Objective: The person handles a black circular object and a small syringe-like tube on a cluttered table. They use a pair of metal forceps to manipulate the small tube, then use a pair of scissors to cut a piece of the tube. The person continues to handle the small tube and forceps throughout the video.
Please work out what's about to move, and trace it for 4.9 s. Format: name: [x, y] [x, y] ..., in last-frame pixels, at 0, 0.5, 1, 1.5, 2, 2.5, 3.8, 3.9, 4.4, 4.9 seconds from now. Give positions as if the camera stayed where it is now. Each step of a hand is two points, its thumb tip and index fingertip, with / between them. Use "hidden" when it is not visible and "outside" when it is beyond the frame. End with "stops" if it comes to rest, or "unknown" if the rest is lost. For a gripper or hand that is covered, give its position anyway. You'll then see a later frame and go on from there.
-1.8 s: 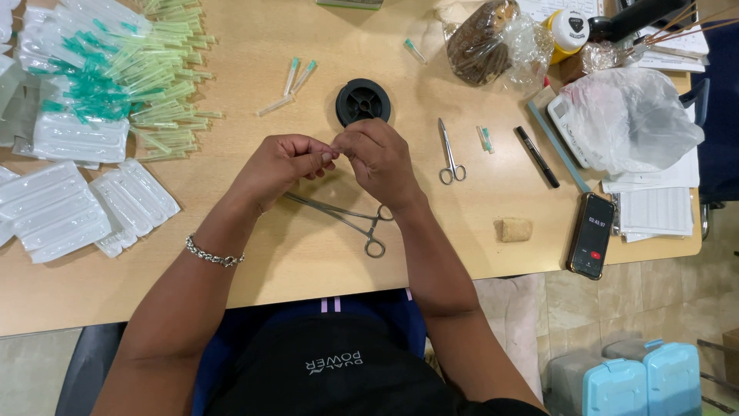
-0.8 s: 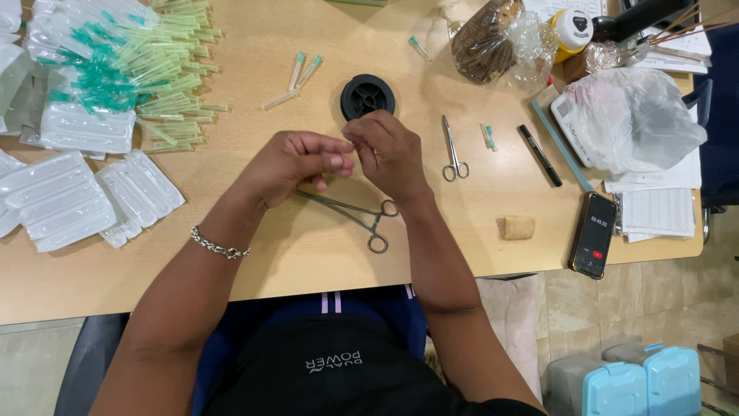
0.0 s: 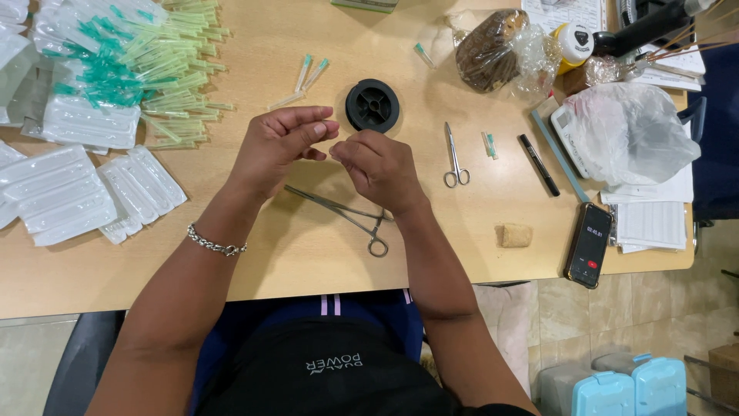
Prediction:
thin needle with green hub: [330, 158] [346, 134] [346, 135] [345, 137] [345, 138] [333, 160] [342, 154] [341, 154] [332, 134] [335, 134]
left hand: [327, 131]/[331, 113] [334, 143]/[341, 127] [335, 138]/[340, 127] [334, 141]/[335, 145] [338, 154]/[328, 134] [337, 175]/[320, 128] [336, 161]/[335, 137] [335, 160]/[335, 136] [325, 140]/[314, 124] [329, 143]/[318, 127]
right hand: [339, 150]/[336, 152] [351, 136]/[347, 138] [346, 141]/[343, 141] [344, 144]/[343, 143] [354, 140]/[351, 123] [341, 180]/[333, 134] [344, 153]/[345, 152] [343, 153]/[345, 151] [328, 165]/[351, 110] [335, 152]/[334, 145]

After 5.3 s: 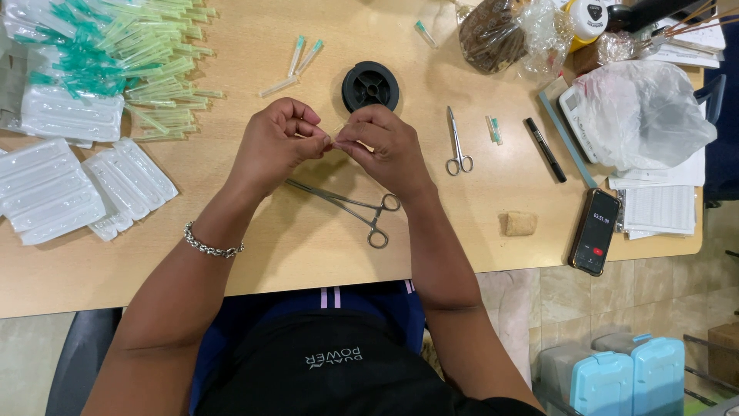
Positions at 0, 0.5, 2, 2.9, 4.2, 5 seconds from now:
clear plastic needle cap: [277, 87] [277, 87] [277, 87] [321, 117] [331, 123] [331, 127]
thin needle with green hub: [331, 142] hidden [328, 139] [348, 123] [342, 125] hidden
left hand: [325, 143]/[316, 123] [326, 148]/[321, 130] [315, 136]/[308, 116] [309, 116]/[325, 118] [313, 123]/[333, 123] [321, 128]/[335, 126]
right hand: [338, 139]/[338, 138] [325, 165]/[319, 121] [336, 140]/[333, 140] [357, 123]/[354, 124] [350, 121]/[347, 120] [334, 143]/[344, 110]

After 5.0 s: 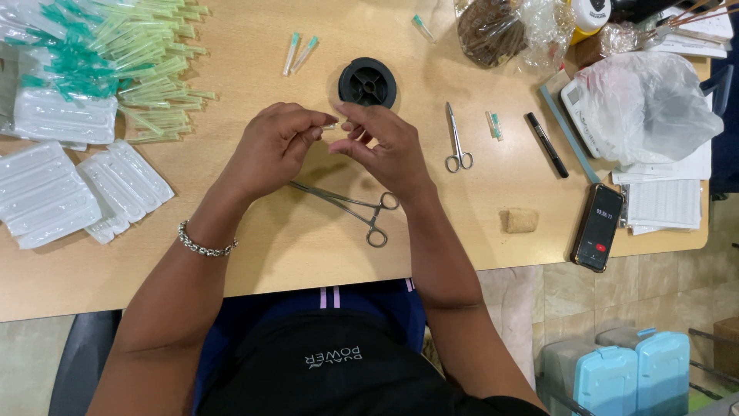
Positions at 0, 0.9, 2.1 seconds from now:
clear plastic needle cap: [327, 126] [330, 142] [332, 146]
left hand: [317, 127]/[332, 125] [333, 148]/[332, 147] [334, 149]/[337, 147]
right hand: [331, 142]/[340, 109] [329, 151]/[328, 129] [331, 149]/[334, 142]

